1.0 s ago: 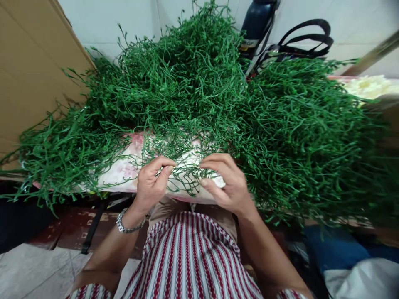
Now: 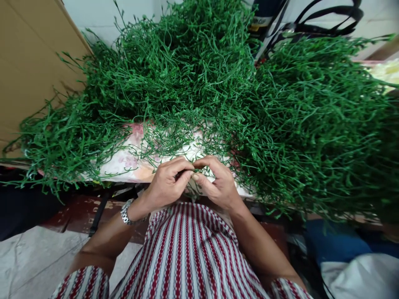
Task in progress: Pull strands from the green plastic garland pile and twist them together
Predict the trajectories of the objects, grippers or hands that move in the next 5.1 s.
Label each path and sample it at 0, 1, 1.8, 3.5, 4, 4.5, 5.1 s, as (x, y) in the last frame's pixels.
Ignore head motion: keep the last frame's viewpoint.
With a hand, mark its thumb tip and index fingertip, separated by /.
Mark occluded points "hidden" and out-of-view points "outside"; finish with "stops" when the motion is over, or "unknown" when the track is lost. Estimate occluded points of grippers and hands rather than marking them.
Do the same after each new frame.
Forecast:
green plastic strand bunch: (193, 177) (189, 180) (189, 196) (180, 172) (163, 165) (184, 163) (185, 169)
left hand: (190, 171)/(194, 176) (191, 172)/(189, 175) (182, 189)/(183, 198) (186, 156)/(182, 159) (171, 147)/(169, 149) (191, 149)/(188, 152) (180, 168)/(182, 171)
right hand: (194, 175)/(194, 167) (193, 176)/(189, 167) (196, 192)/(194, 199) (225, 160)/(223, 143) (217, 173)/(213, 179) (183, 172)/(183, 163) (190, 170)/(189, 162)

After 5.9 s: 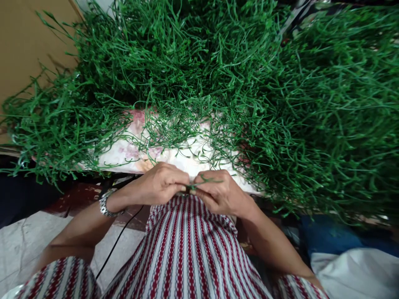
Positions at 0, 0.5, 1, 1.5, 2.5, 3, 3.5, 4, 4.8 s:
green plastic strand bunch: (192, 187) (198, 212) (164, 170) (188, 170) (192, 170) (192, 176) (190, 195) (190, 189) (173, 193)
left hand: (182, 184)/(177, 193) (170, 201)/(166, 216) (166, 170)/(163, 179) (191, 164)/(190, 168) (189, 163)/(186, 168) (188, 171)/(185, 174) (182, 196)/(172, 195) (188, 189)/(181, 194) (163, 188)/(153, 197)
right hand: (194, 189)/(198, 194) (211, 213)/(211, 223) (246, 187)/(247, 201) (199, 166)/(194, 165) (187, 171)/(191, 174) (195, 175)/(195, 177) (197, 198)/(201, 203) (211, 189)/(203, 193) (222, 220)/(228, 237)

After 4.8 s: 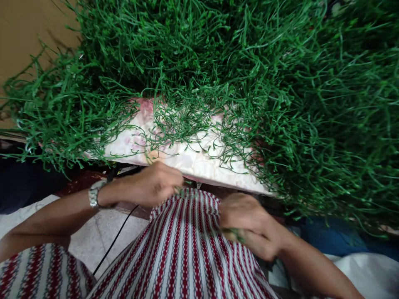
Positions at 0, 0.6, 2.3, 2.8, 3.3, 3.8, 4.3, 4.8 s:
green plastic strand bunch: (182, 191) (200, 169) hidden (45, 78) hidden hidden hidden hidden
green plastic strand bunch: hidden hidden hidden hidden hidden (183, 134) (179, 141) (200, 149)
left hand: (171, 184)/(162, 194) (200, 166)/(198, 169) unknown
right hand: (238, 226)/(241, 243) (201, 174)/(198, 180) unknown

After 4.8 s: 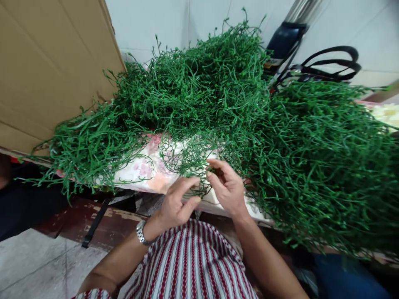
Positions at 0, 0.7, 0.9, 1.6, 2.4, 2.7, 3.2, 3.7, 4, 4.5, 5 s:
green plastic strand bunch: (198, 176) (236, 203) (233, 196) (230, 182) (215, 191) (215, 189) (212, 189) (204, 191) (206, 187) (200, 186) (200, 191)
left hand: (197, 195)/(200, 181) (193, 157)/(193, 155) (195, 158)/(196, 158) (196, 159)/(211, 151) (205, 182)/(215, 184) (211, 184)/(219, 181) (206, 183)/(209, 181) (197, 191)/(203, 188) (191, 195)/(205, 189) (204, 187)/(207, 191) (203, 191)/(206, 195)
right hand: (209, 172)/(207, 161) (250, 188)/(243, 186) (248, 187)/(239, 186) (247, 185)/(242, 181) (231, 194)/(228, 178) (220, 197)/(221, 186) (229, 192)/(229, 183) (223, 187)/(222, 177) (231, 184)/(229, 179) (230, 192)/(229, 185) (215, 193)/(211, 183)

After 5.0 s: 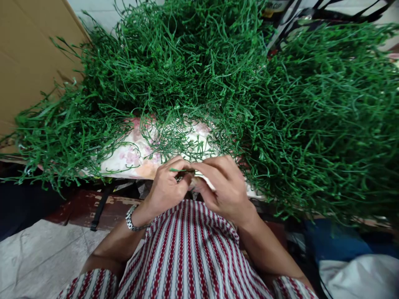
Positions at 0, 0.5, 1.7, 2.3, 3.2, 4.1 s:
green plastic strand bunch: (186, 174) (191, 169) (190, 197) (194, 174) (197, 175) (194, 178)
left hand: (188, 173)/(191, 177) (190, 169)/(187, 171) (176, 184)/(177, 192) (191, 169)/(192, 173) (197, 171)/(197, 174) (194, 167)/(189, 174)
right hand: (199, 175)/(193, 164) (201, 182)/(195, 178) (218, 189)/(216, 190) (205, 174)/(199, 170) (197, 175)/(192, 166) (197, 175)/(194, 175)

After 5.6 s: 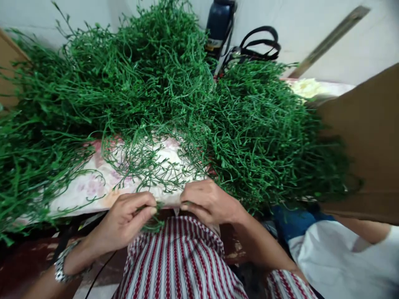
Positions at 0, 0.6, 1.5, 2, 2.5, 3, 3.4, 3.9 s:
green plastic strand bunch: (159, 213) (153, 183) (152, 196) (150, 192) (165, 186) (170, 185) (173, 185) (171, 188)
left hand: (154, 207)/(151, 217) (155, 171)/(149, 176) (153, 177)/(148, 182) (150, 168)/(144, 175) (163, 188)/(161, 188) (164, 187)/(165, 192) (167, 189)/(170, 193) (167, 192)/(168, 198)
right hand: (186, 204)/(187, 208) (273, 127)/(283, 99) (158, 195)/(160, 202) (153, 197)/(149, 190) (166, 190)/(165, 188) (168, 188)/(166, 188) (173, 186)/(169, 187) (171, 193)/(174, 198)

